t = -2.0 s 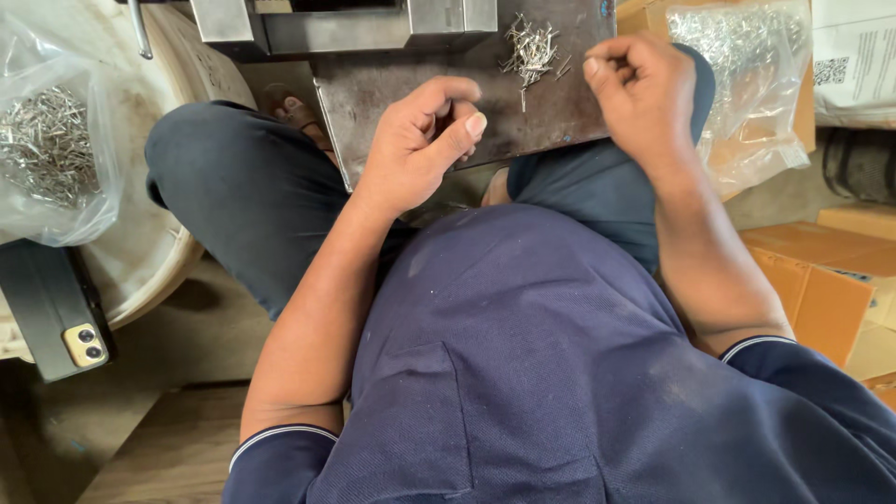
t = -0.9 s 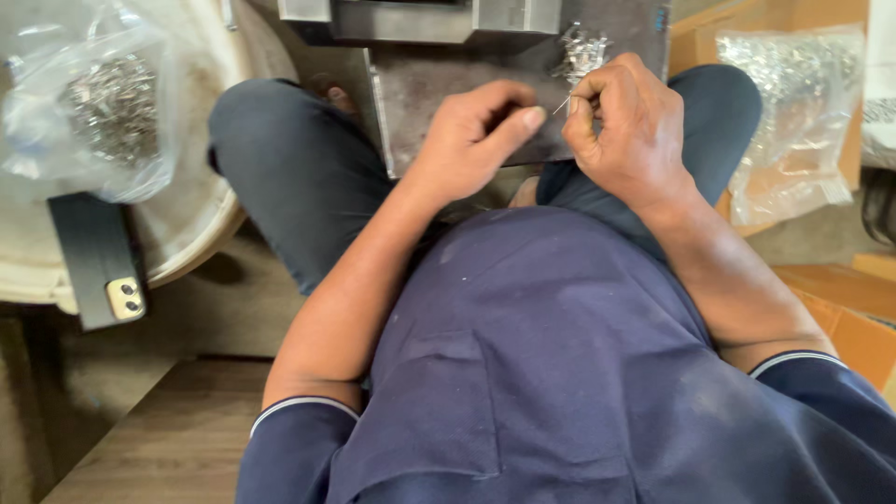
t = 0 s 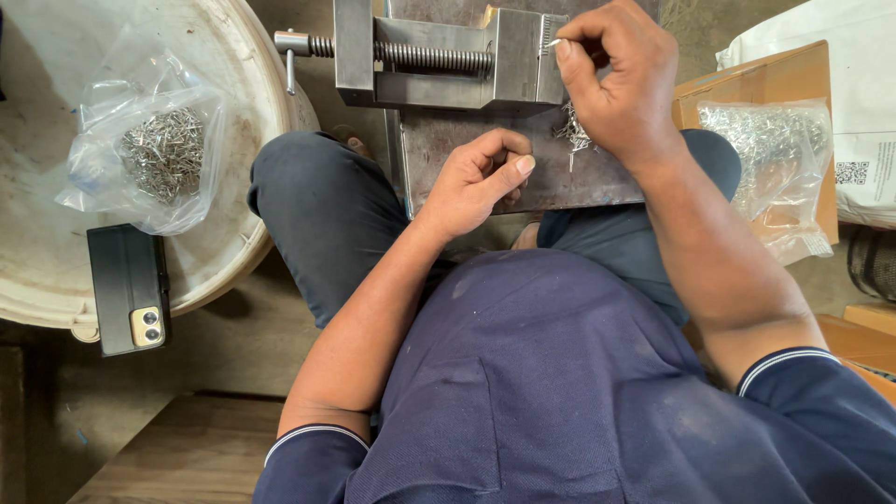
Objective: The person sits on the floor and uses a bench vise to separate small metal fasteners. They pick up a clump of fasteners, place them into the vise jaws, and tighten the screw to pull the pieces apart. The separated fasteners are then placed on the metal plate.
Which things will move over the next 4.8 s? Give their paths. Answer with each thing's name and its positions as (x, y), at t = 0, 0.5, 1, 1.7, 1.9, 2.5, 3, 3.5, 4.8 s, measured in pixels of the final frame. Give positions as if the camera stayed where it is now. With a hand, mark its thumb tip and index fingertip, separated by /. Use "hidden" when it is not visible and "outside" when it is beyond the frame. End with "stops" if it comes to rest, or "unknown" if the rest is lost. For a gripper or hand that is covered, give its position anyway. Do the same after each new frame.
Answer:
small metal pin: (571, 161) (571, 161) (571, 161) (574, 149) (576, 151) (560, 158) (527, 150) (559, 95) hidden
left hand: (529, 163)/(530, 162) (531, 166)/(532, 160) (526, 162)/(527, 155) (513, 153)/(515, 146) (514, 153)/(515, 144) (514, 152)/(515, 145) (523, 158)/(529, 168) (526, 166)/(530, 156) (518, 164)/(520, 151)
right hand: (569, 45)/(573, 46) (564, 44)/(566, 45) (591, 69)/(593, 58) (562, 160)/(573, 144) (563, 162)/(574, 148) (563, 153)/(574, 150) (529, 150)/(545, 144) (562, 93)/(568, 91) (602, 158)/(603, 154)

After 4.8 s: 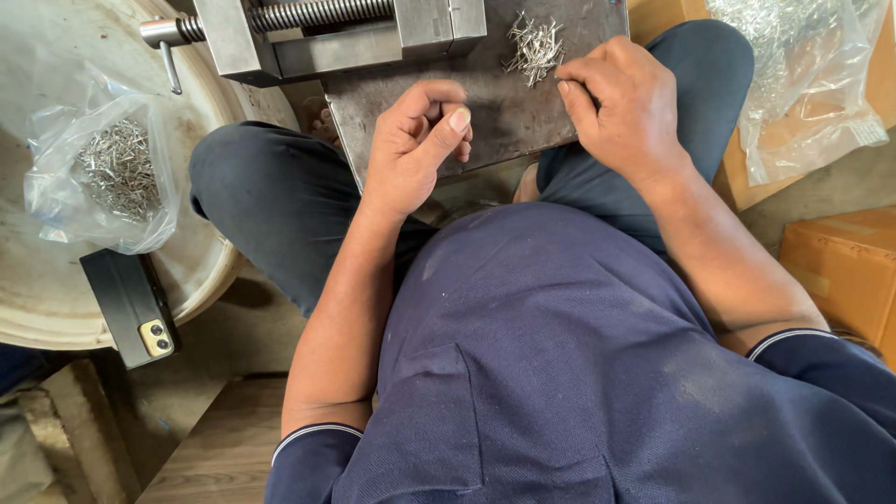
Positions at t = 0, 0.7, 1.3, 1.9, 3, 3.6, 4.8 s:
small metal pin: (559, 78) (487, 115) (465, 29) hidden hidden hidden hidden
small metal pin: hidden hidden hidden hidden (531, 83) (480, 126) (448, 26)
left hand: (461, 117)/(465, 100) (468, 122)/(474, 110) (462, 123)/(469, 117) (462, 126)/(464, 114) (459, 121)/(461, 112) (482, 134)/(476, 145) (464, 122)/(472, 120)
right hand: (567, 84)/(567, 79) (509, 105)/(508, 111) (485, 26)/(490, 23) (539, 9)/(542, 0) (546, 72)/(552, 66) (479, 131)/(478, 118) (467, 21)/(464, 24)

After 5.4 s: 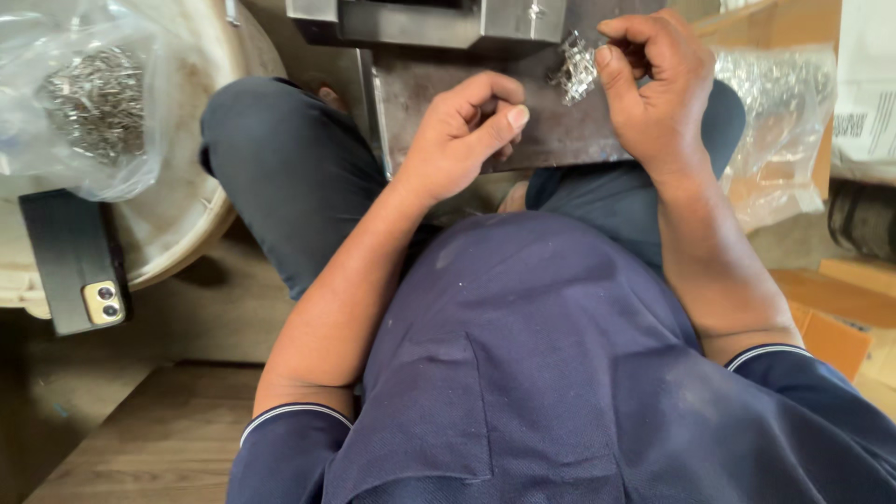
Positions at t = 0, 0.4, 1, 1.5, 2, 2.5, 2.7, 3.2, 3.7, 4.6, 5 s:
vise screw with sliding handle: (231, 11) (231, 11) (231, 11) (231, 11) (231, 11) (231, 11) (231, 11) (231, 11) (231, 11) outside outside
small metal pin: hidden hidden (582, 86) (587, 91) (534, 102) (535, 112) (541, 104) (557, 55) (547, 58) (555, 80) (556, 86)
small metal pin: hidden hidden hidden hidden hidden hidden hidden (538, 126) (524, 121) (558, 128) (558, 128)
left hand: (520, 119)/(524, 110) (519, 113)/(520, 108) (521, 114)/(523, 108) (522, 118)/(528, 107) (529, 116)/(527, 119) (528, 119)/(523, 138) (530, 112)/(531, 125) (538, 122)/(537, 121) (514, 122)/(506, 108) outside outside
right hand: (607, 53)/(612, 38) (599, 90)/(604, 82) (585, 92)/(593, 84) (594, 89)/(602, 87) (532, 105)/(545, 104) (539, 121)/(544, 107) (551, 103)/(556, 94) (567, 51)/(577, 47) (559, 60)/(568, 59) (566, 86)/(580, 79) (566, 89)/(576, 83)

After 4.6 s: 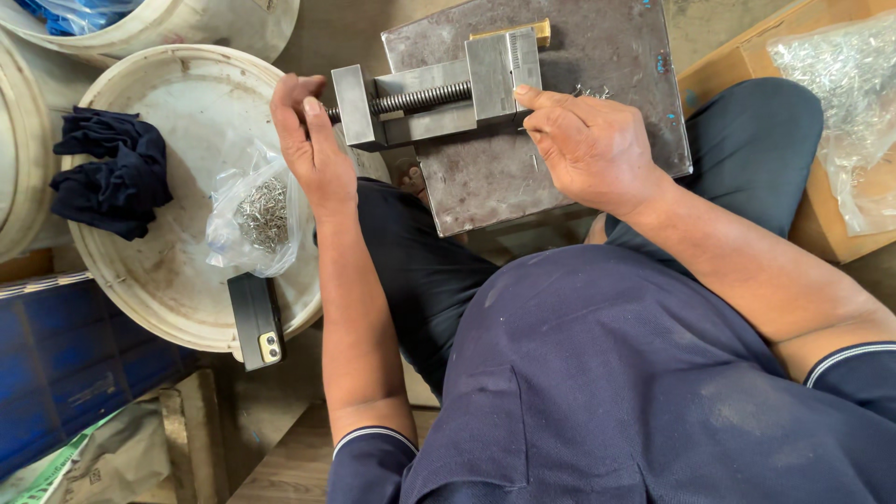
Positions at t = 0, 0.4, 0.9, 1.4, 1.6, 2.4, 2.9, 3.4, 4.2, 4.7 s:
left hand: (311, 104)/(297, 74) (302, 82)/(294, 64) (302, 102)/(313, 100) (301, 92)/(318, 94) (298, 81)/(311, 91) (293, 81)/(321, 99) (308, 81)/(324, 103) (309, 74)/(327, 119) stops

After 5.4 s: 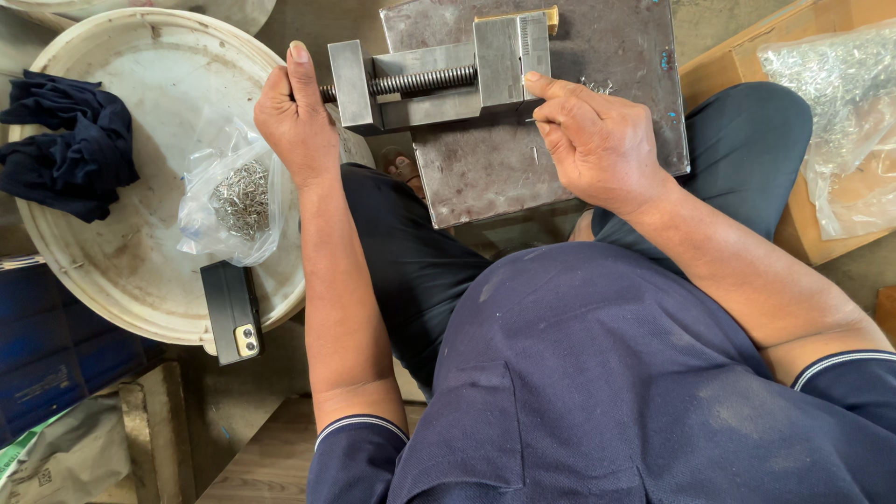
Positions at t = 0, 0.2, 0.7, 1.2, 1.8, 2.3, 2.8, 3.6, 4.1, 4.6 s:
small metal pin: (531, 119) (528, 116) (526, 83) (507, 74) hidden hidden hidden hidden hidden hidden
small metal pin: hidden hidden (521, 168) (521, 168) (521, 168) (514, 162) (511, 156) (485, 181) (488, 138) (456, 111)
left hand: (296, 50)/(309, 106) (291, 48)/(309, 97) (324, 150)/(322, 143) (478, 160)/(472, 162) (460, 150)/(454, 152) (478, 158)/(467, 155) (479, 164)/(470, 154) (509, 186)/(499, 169) (509, 186)/(499, 160) (501, 178)/(494, 163)
right hand: (540, 120)/(546, 116) (541, 115)/(546, 109) (546, 81)/(545, 78) (529, 78)/(523, 72) (555, 152)/(555, 148) (540, 158)/(553, 154) (556, 147)/(557, 146) (535, 159)/(533, 162) (540, 124)/(544, 124) (526, 83)/(520, 84)

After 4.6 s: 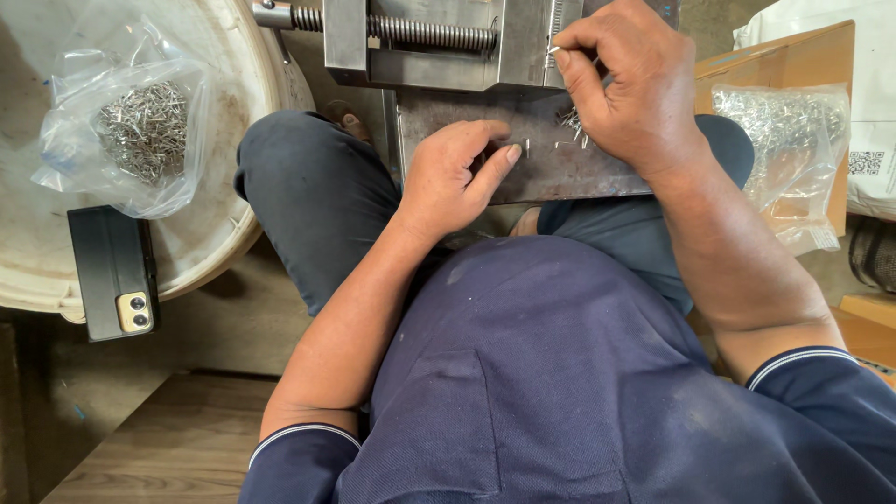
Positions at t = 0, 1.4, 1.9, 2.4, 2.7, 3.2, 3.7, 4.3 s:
small metal pin: (528, 146) (513, 138) (559, 92) (552, 41) hidden hidden hidden hidden
small metal pin: (561, 143) (561, 143) (561, 143) (561, 143) (561, 143) (558, 137) (525, 156) (569, 97)
left hand: (513, 152)/(506, 135) (513, 153)/(498, 146) (516, 150)/(507, 129) (518, 151)/(506, 130) (516, 151)/(506, 133) (514, 145)/(505, 127) (520, 172)/(510, 154) (517, 170)/(509, 140)
right hand: (571, 52)/(567, 51) (522, 128)/(529, 124) (563, 95)/(570, 95) (565, 41)/(565, 41) (591, 80)/(592, 72) (555, 145)/(558, 138) (534, 149)/(530, 147) (571, 99)/(575, 100)

